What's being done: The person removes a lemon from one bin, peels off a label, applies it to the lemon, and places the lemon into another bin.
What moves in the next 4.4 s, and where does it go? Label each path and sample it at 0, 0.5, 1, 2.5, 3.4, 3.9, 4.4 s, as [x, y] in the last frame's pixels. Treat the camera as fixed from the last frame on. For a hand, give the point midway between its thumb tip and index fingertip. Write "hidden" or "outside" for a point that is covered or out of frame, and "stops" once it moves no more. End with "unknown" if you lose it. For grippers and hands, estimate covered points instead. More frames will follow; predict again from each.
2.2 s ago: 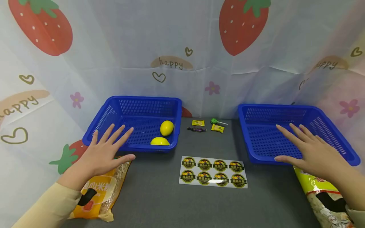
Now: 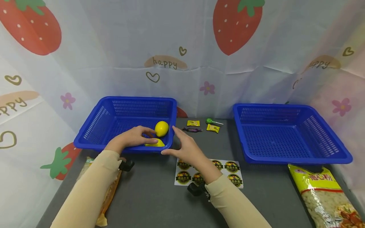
yellow lemon: [155, 144] [155, 144] [152, 140] [178, 139] [203, 140] [204, 141] [203, 143]
left hand: [157, 136] [155, 140] [154, 136] [175, 135] [196, 137] stops

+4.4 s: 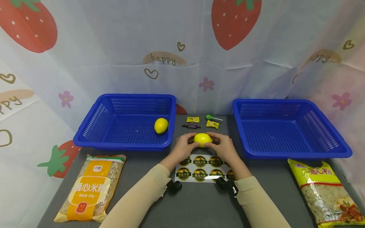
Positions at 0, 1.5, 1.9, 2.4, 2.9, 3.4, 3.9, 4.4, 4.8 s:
white sheet of round labels: [208, 168] [208, 168] [209, 172] [215, 176] [215, 174] [211, 170] stops
left hand: [195, 136] [188, 150] [188, 155] [188, 156] [187, 159] [187, 156] stops
right hand: [202, 136] [204, 152] [204, 158] [204, 160] [203, 158] [203, 155] [205, 152] [195, 136] [194, 139]

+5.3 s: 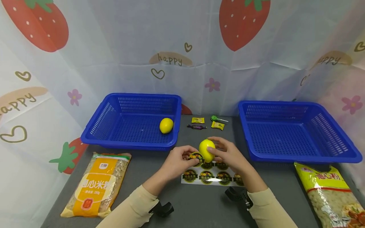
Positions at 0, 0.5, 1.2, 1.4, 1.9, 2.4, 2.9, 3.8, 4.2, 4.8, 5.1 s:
round black and gold label: [196, 159] [198, 157] [198, 156] [198, 156] [198, 155] [199, 155] [202, 155] [207, 155] stops

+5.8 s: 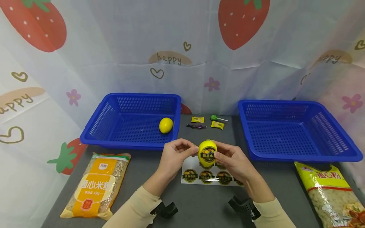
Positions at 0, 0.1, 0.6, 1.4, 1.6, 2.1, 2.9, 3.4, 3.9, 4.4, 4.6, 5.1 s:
yellow lemon: [207, 153] [208, 152] [207, 153] [210, 154] [211, 154] [219, 153] [214, 155] [214, 155] [215, 154] [221, 154] [229, 152] [243, 149]
round black and gold label: [208, 155] [208, 153] [207, 151] [207, 154] [208, 153] [212, 151] [213, 151] [214, 151] [215, 151] [220, 150] [228, 147] [246, 144]
left hand: [195, 146] [198, 145] [200, 145] [200, 149] [201, 149] [205, 146] [205, 147] [206, 146] [207, 147] [211, 147] [219, 144] [235, 141]
right hand: [207, 145] [207, 144] [204, 142] [207, 141] [208, 140] [215, 134] [267, 123] [302, 122] [332, 130] [334, 139] [332, 143] [332, 143]

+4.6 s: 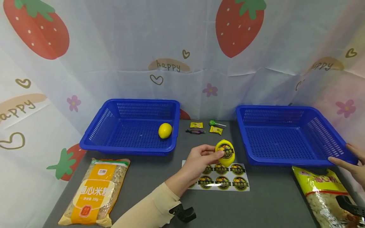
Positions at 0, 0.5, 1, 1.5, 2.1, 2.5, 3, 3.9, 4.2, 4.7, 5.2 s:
yellow lemon: [225, 153] [242, 150] [253, 144] [304, 151] stops
round black and gold label: [226, 151] [244, 148] [256, 141] hidden hidden hidden hidden hidden hidden hidden hidden
left hand: [217, 148] [233, 145] [244, 140] [247, 140] [245, 144] [240, 143] [225, 137] [188, 118] [168, 104] [164, 113] [165, 124]
right hand: [328, 146] [328, 147] [328, 148] [328, 147] [328, 147] [327, 145] [299, 135] [223, 132] [197, 132] [176, 135] [171, 137]

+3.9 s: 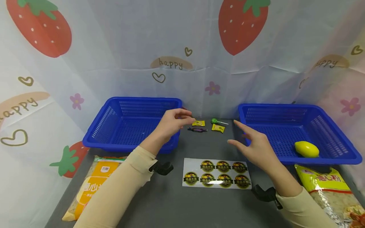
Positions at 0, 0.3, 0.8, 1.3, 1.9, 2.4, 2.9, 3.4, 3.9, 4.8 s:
yellow lemon: [167, 128] [167, 128] [167, 128] [167, 128] [168, 128] [166, 124] [163, 122] [168, 127] [179, 130] [207, 139]
left hand: [191, 116] [171, 102] [166, 112] [167, 122] [169, 126] [168, 122] [167, 121] [170, 123] [183, 124] [201, 134]
right hand: [225, 130] [200, 130] [178, 133] [173, 135] [173, 135] [173, 136] [173, 135] [178, 134] [186, 132] [209, 137]

